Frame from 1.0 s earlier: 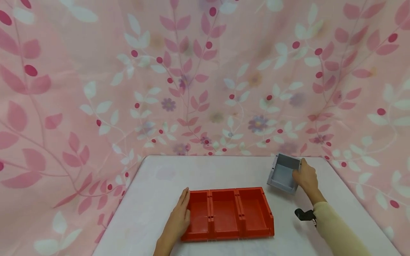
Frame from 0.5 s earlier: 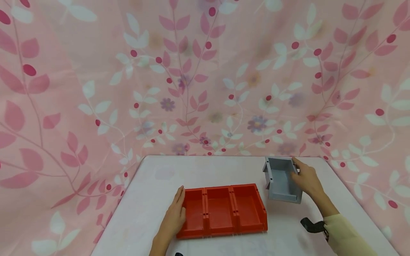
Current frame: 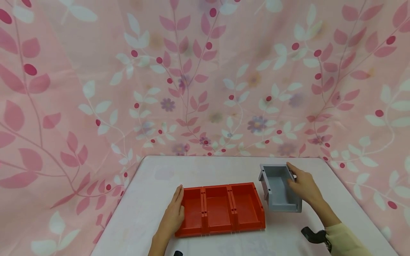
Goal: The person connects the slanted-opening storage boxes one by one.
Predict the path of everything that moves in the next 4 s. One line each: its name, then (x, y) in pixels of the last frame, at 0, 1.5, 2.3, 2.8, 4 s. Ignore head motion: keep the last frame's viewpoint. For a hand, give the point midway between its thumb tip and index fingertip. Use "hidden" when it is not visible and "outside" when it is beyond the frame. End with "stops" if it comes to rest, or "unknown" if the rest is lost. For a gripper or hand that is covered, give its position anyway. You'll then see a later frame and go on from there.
gray storage box: (281, 188) (277, 197) (279, 198) (280, 199) (279, 204)
right hand: (288, 171) (281, 182) (250, 178) (250, 180) (248, 186)

